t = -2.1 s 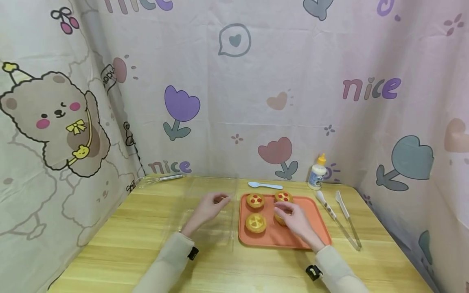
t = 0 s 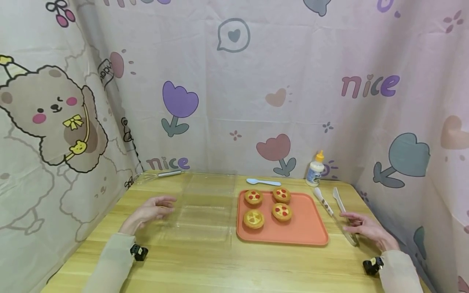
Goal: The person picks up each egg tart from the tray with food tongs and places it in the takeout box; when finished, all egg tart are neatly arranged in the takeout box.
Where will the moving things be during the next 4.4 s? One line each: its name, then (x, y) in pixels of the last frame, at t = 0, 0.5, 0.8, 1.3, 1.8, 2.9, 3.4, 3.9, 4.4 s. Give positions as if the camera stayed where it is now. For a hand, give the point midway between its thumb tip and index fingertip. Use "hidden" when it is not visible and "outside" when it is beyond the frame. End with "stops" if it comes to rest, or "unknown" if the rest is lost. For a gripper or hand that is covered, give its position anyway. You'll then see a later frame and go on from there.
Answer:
white-tipped food tongs: (336, 212) (336, 212) (336, 212) (333, 203) (325, 202) (311, 209) (308, 212) (306, 216) (305, 215)
right hand: (341, 224) (340, 225) (341, 224) (339, 215) (333, 210) (324, 216) (323, 219) stops

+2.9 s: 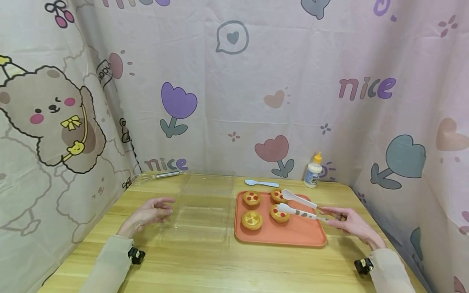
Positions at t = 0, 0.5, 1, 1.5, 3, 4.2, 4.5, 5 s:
white-tipped food tongs: (309, 210) (306, 213) (304, 217) (303, 216) (293, 207) (261, 204) (254, 205) (247, 205)
egg tart with red topping: (279, 214) (279, 214) (279, 214) (280, 213) (269, 201) (235, 200) (230, 202) (222, 202)
right hand: (322, 217) (320, 220) (317, 223) (317, 221) (308, 214) (273, 210) (266, 210) (257, 210)

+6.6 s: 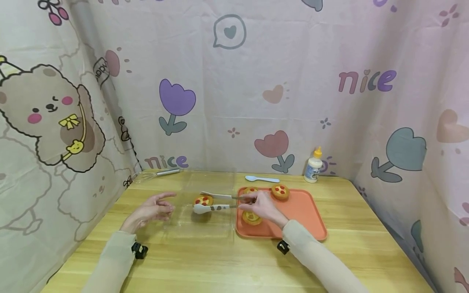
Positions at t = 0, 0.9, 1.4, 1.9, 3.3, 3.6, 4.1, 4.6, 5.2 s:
white-tipped food tongs: (225, 203) (216, 205) (213, 206) (220, 206) (217, 204) (217, 204) (226, 202) (238, 200) (256, 197)
egg tart with red topping: (204, 203) (195, 206) (193, 209) (194, 210) (190, 207) stops
right hand: (234, 205) (223, 206) (221, 207) (227, 206) (225, 206) (225, 206) (234, 204) (247, 202) (267, 201)

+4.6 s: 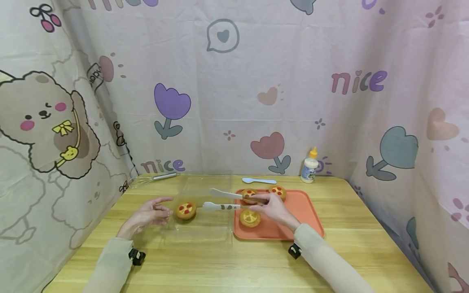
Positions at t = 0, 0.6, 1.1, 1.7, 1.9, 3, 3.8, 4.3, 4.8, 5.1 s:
white-tipped food tongs: (234, 202) (253, 198) (267, 199) (276, 206) (277, 207) (278, 214) (276, 209) (270, 204) (259, 200) (252, 203)
egg tart with yellow topping: (250, 218) (250, 218) (250, 218) (250, 218) (250, 218) (250, 219) (247, 210) (242, 201) (231, 197) (223, 201)
right hand: (244, 204) (263, 203) (278, 201) (288, 208) (289, 209) (289, 216) (287, 211) (283, 207) (271, 204) (263, 207)

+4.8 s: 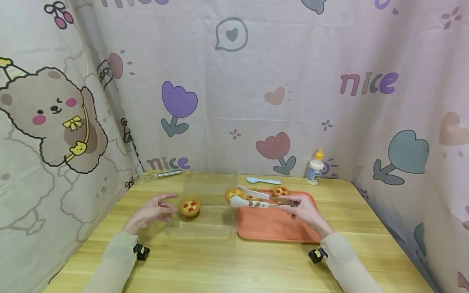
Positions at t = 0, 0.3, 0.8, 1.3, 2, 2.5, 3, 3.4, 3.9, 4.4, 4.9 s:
white-tipped food tongs: (264, 200) (256, 204) (244, 207) (236, 211) (228, 215) (223, 217) (228, 214) (226, 216) (224, 216) (226, 216) (237, 211)
egg tart with yellow topping: (235, 196) (228, 200) (217, 208) (208, 213) (201, 219) (198, 223) (197, 223) (194, 225) stops
right hand: (275, 205) (267, 207) (254, 209) (246, 212) (236, 215) (232, 217) (237, 213) (236, 216) (233, 216) (235, 215) (248, 211)

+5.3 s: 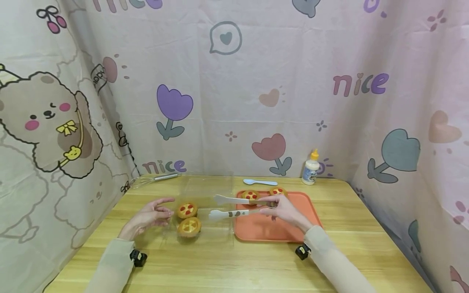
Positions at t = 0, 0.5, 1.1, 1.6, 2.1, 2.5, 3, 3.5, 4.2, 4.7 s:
white-tipped food tongs: (243, 207) (256, 201) (277, 200) (295, 199) (303, 198) (306, 197) (303, 198) (301, 199) (300, 199) (296, 197)
right hand: (253, 209) (268, 204) (289, 204) (308, 205) (316, 204) (318, 203) (315, 205) (313, 205) (312, 205) (308, 203)

